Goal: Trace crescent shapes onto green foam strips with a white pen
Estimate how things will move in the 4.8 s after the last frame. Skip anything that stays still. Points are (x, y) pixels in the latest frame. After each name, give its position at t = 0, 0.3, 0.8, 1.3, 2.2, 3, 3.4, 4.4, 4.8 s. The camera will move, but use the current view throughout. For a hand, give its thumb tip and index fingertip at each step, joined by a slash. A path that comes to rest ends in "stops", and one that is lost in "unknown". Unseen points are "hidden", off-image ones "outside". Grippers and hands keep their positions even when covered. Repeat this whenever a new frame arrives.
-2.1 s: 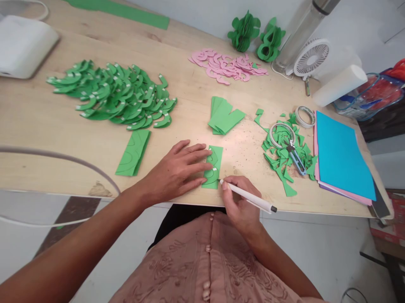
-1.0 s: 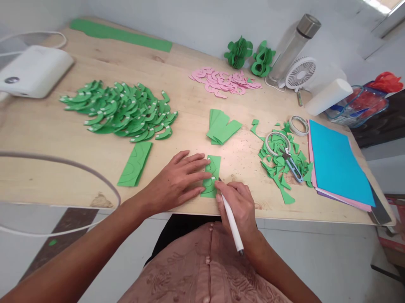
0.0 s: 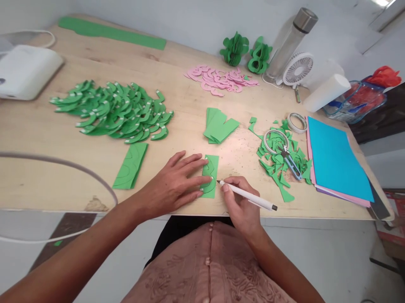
white pen: (247, 195) (245, 195) (245, 196) (245, 197) (236, 214) (228, 219) (227, 220) (226, 220) (236, 212)
left hand: (200, 189)/(210, 182) (199, 189)/(210, 183) (200, 190)/(209, 182) (200, 190)/(209, 182) (201, 190)/(210, 181) (199, 183)/(204, 177) (196, 174)/(205, 170) (201, 170)/(208, 164) (202, 170)/(207, 162)
right hand: (226, 186)/(223, 185) (225, 186)/(221, 186) (225, 185)/(221, 188) (225, 186)/(221, 191) (222, 193)/(213, 182) (217, 193)/(210, 184) (217, 193)/(209, 185) (218, 193)/(208, 184) (222, 190)/(212, 180)

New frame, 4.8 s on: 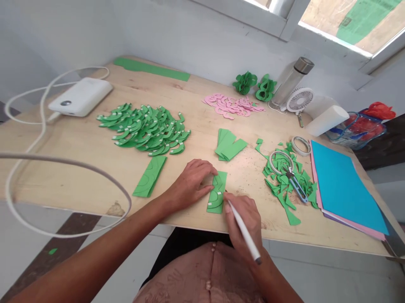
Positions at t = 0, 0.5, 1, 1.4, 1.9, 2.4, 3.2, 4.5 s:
white pen: (243, 228) (241, 186) (238, 185) (237, 186) (237, 186) (238, 187) (240, 193) (232, 210)
right hand: (230, 206)/(222, 195) (223, 181)/(222, 181) (220, 179)/(218, 179) (219, 179)/(218, 179) (219, 179)/(218, 180) (220, 181)/(219, 183) (222, 185)/(221, 187) (223, 190)/(215, 181)

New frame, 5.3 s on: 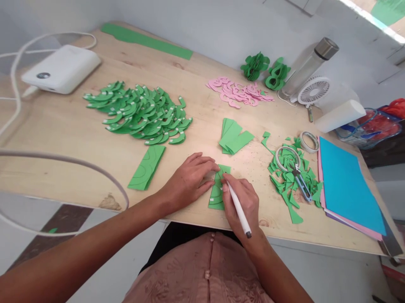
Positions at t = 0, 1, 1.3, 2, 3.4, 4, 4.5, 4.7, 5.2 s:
white pen: (237, 207) (245, 183) (245, 183) (248, 185) (249, 186) (249, 188) (252, 186) (251, 186) (249, 186)
right hand: (228, 187)/(219, 176) (224, 178)/(224, 182) (224, 179)/(223, 183) (227, 180)/(226, 184) stops

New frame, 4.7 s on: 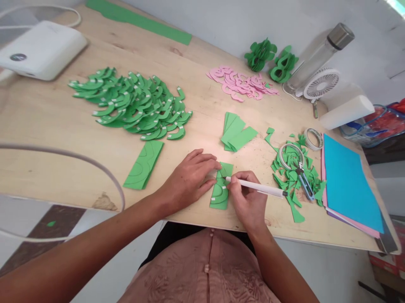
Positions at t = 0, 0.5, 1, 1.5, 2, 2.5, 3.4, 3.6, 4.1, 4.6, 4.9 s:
white pen: (256, 186) (253, 186) (254, 187) (249, 187) (251, 188) (244, 234) (241, 234) (241, 234) (241, 235) (241, 234) (257, 222)
left hand: (214, 177)/(221, 171) (214, 177)/(221, 171) (214, 177)/(221, 171) (213, 177)/(221, 171) (213, 177)/(222, 171) (214, 178)/(221, 172) (203, 213)/(220, 204) (198, 219)/(218, 205) (191, 229)/(213, 203) stops
right hand: (232, 179)/(231, 183) (231, 179)/(229, 183) (231, 178)/(230, 181) (226, 180)/(225, 183) (228, 179)/(227, 181) (231, 206)/(221, 197) (227, 208)/(221, 199) (228, 208)/(221, 199) (228, 207)/(221, 199) (228, 206)/(220, 199) (233, 203)/(225, 195)

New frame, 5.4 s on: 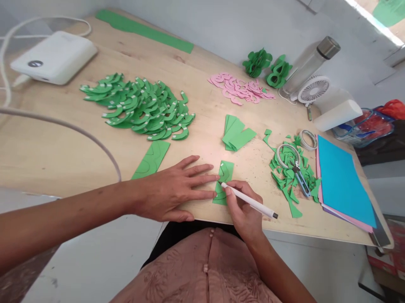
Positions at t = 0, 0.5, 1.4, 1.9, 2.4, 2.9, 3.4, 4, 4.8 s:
white pen: (249, 199) (247, 199) (252, 209) (252, 215) (254, 219) (244, 224) (252, 209) (248, 207) (257, 204)
right hand: (228, 189)/(225, 188) (227, 188)/(224, 187) (233, 195)/(229, 194) (233, 199)/(229, 199) (234, 200)/(229, 195) (230, 201)/(224, 193) (228, 199)/(227, 197) (227, 196)/(225, 199) (234, 195)/(232, 197)

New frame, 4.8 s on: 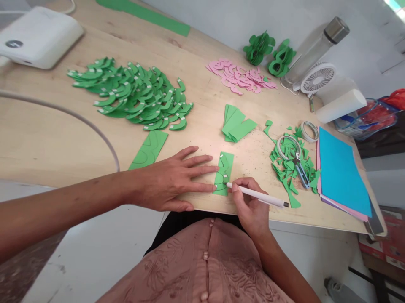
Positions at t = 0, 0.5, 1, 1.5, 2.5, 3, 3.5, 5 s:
white pen: (257, 194) (255, 192) (248, 188) (249, 188) (243, 211) (240, 213) (238, 212) (241, 206)
left hand: (193, 209)/(215, 192) (194, 209)/(215, 193) (194, 210)/(215, 192) (195, 209)/(215, 193) (194, 208)/(216, 193) (208, 183)/(217, 176) (217, 172)/(219, 171) (218, 176)/(219, 175)
right hand: (234, 186)/(232, 188) (233, 181)/(231, 183) (228, 177)/(225, 179) (228, 178)/(226, 179) (232, 189)/(226, 179) (230, 190)/(224, 179) (230, 193)/(225, 181) (236, 190)/(232, 177)

